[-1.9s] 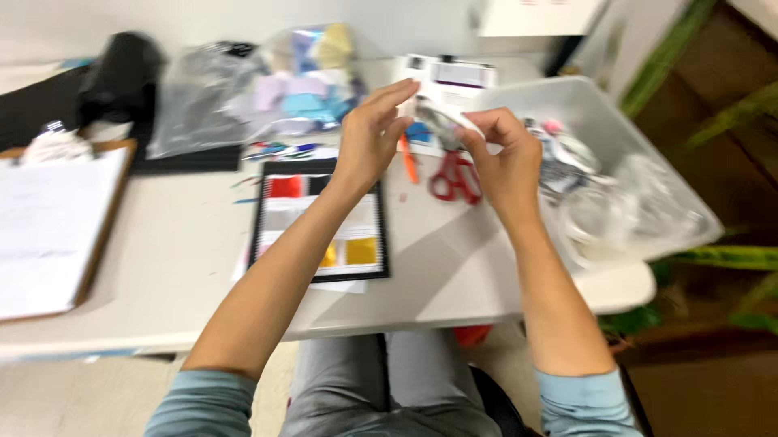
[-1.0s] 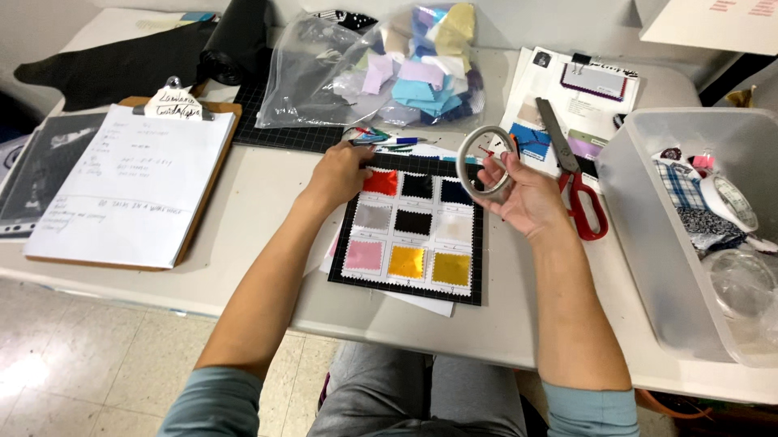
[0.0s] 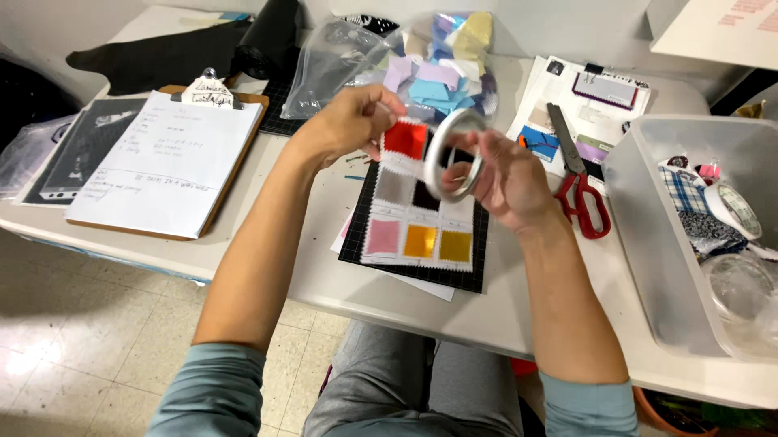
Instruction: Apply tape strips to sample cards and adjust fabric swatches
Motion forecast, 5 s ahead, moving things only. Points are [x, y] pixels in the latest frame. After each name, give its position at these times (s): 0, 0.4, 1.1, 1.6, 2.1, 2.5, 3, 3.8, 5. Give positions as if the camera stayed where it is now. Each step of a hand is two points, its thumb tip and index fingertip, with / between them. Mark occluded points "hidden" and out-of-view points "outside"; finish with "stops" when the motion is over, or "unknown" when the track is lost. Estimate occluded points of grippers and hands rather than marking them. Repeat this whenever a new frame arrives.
roll of white tape: [456, 155] [511, 177] [506, 180] [512, 201] [511, 176] [480, 177] [405, 169] [434, 158] [398, 235]
white fabric swatch card with zigzag edges: [422, 197] [412, 185] [414, 183] [443, 208] [444, 208] [436, 208] stops
left hand: [392, 121]/[401, 115] [424, 73]/[445, 89] [451, 108]/[452, 112] [497, 156]/[509, 140] [465, 228]/[455, 188] [454, 170]/[455, 154] [387, 163]/[385, 152] [414, 141]/[417, 136] [403, 159]/[409, 145]
right hand: [487, 130]/[470, 143] [505, 152]/[488, 158] [501, 178]/[505, 170] [538, 191]/[527, 193] [544, 163]/[539, 169] [487, 175]/[493, 172] [394, 168]/[410, 165] [424, 164]/[435, 159] [400, 226]/[403, 226]

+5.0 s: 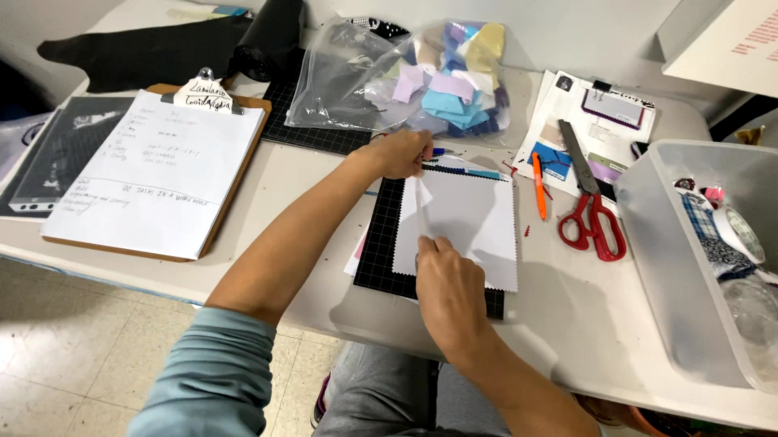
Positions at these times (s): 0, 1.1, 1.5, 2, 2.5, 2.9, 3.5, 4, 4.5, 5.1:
roll of white tape: [423, 263] hidden hidden hidden hidden hidden hidden [439, 283] [450, 275] [455, 301]
left hand: [418, 175]/[424, 161] [417, 176]/[422, 163] [419, 178]/[422, 166] [420, 178]/[421, 166] [420, 175]/[419, 164] [417, 189]/[420, 182] [413, 233]/[418, 223] [407, 252]/[412, 232] [408, 257]/[418, 235] [410, 259]/[414, 239]
right hand: [427, 255]/[427, 253] [416, 266]/[414, 286] [417, 271]/[416, 286] [413, 272]/[411, 284] [411, 268]/[413, 283] [408, 269]/[407, 286] [410, 268]/[410, 281] [428, 263]/[422, 248] [442, 250]/[430, 248] [446, 277]/[440, 273]

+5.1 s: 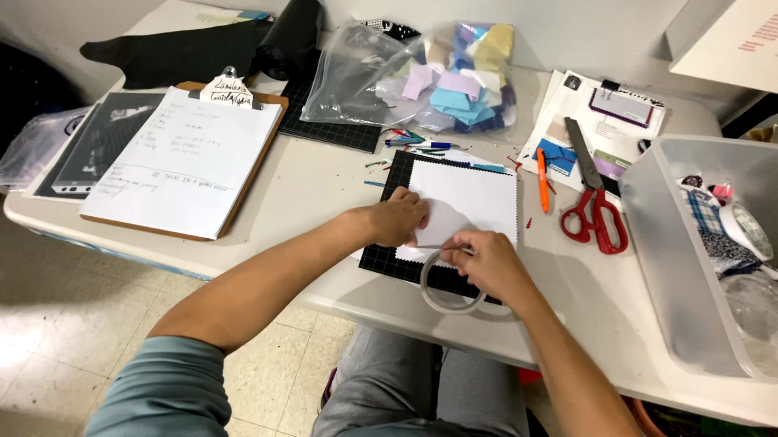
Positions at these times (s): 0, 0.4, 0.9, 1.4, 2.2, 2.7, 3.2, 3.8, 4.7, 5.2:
roll of white tape: [453, 280] [526, 247] [553, 223] [533, 217] [538, 274] [515, 273] [513, 278] [518, 280] [531, 287] [538, 280]
left hand: [414, 244]/[418, 225] [414, 246]/[421, 221] [486, 194]/[481, 188] [496, 188]/[497, 191] [497, 175]/[506, 160] [497, 181]/[507, 165] [497, 187]/[508, 165] [494, 192]/[505, 163] [494, 211]/[502, 202] [490, 237]/[495, 215]
right hand: [446, 257]/[440, 253] [530, 224]/[529, 214] [559, 196]/[564, 189] [534, 192]/[540, 188] [539, 247]/[534, 235] [518, 244]/[508, 259] [506, 249]/[505, 263] [504, 261]/[502, 264] [510, 275]/[496, 258] [518, 271]/[503, 253]

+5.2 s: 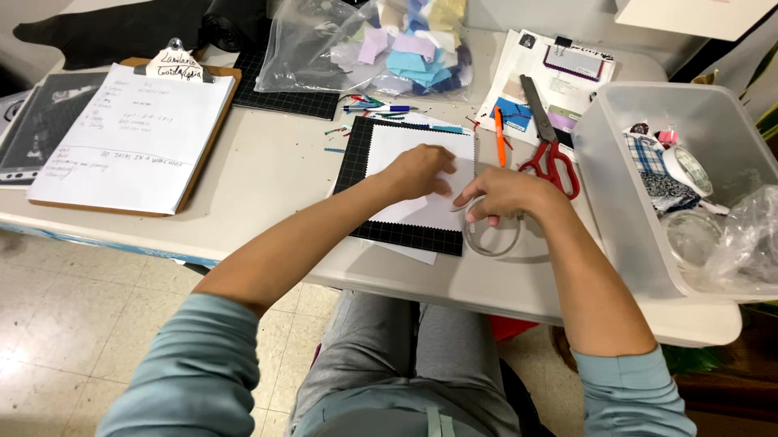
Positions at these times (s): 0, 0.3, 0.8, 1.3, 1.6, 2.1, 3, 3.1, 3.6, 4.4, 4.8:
left hand: [448, 191]/[452, 170] [439, 230]/[440, 216] [445, 245]/[446, 228] [450, 259]/[450, 246] [415, 214]/[417, 208] [358, 141]/[345, 131] [311, 148]/[306, 143] [302, 147]/[296, 134] [318, 129]/[316, 109] [304, 128]/[317, 116] [381, 147]/[396, 143]

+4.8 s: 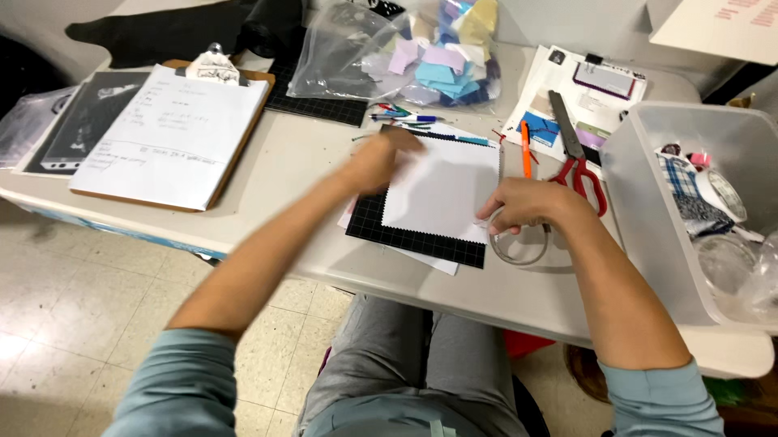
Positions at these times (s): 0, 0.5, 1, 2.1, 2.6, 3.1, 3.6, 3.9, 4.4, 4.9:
roll of white tape: [518, 235] [508, 252] [508, 259] [561, 222] stops
left hand: [407, 155]/[422, 151] [479, 221]/[478, 198] [474, 228]/[474, 207] [480, 229]/[473, 202] [471, 197]/[484, 186] [407, 194]/[409, 173] [401, 189]/[406, 171] stops
right hand: [500, 232]/[487, 217] [495, 237]/[488, 229] [504, 239]/[491, 235] [561, 198]/[551, 188] [505, 215]/[503, 205] [470, 238]/[474, 220] [480, 225]/[475, 219] [472, 233]/[473, 233] [476, 236]/[476, 237] [469, 234]/[476, 235]

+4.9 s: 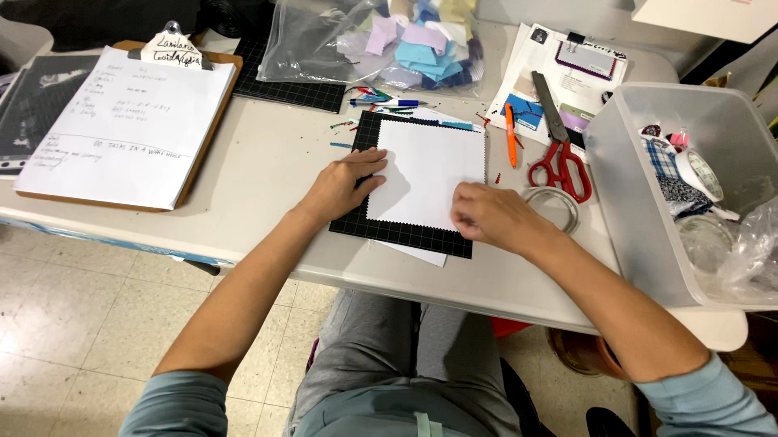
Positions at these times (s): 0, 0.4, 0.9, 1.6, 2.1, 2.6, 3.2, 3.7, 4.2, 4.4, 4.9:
left hand: [382, 179]/[388, 160] [382, 179]/[388, 161] [383, 178]/[389, 160] [383, 179]/[389, 161] [382, 178]/[388, 161] [381, 178]/[387, 162] [380, 173]/[387, 154] [447, 148]/[457, 141] [413, 155]/[411, 140] [404, 159]/[395, 130] [381, 140]/[383, 128]
right hand: [456, 225]/[463, 225] [467, 222]/[461, 220] [477, 220]/[457, 220] [489, 223]/[459, 217] [471, 230]/[467, 217] [472, 220]/[470, 220] [537, 134]/[543, 126] [491, 145]/[474, 143] [477, 157]/[462, 143] [475, 166]/[464, 142] [398, 129]/[401, 128]

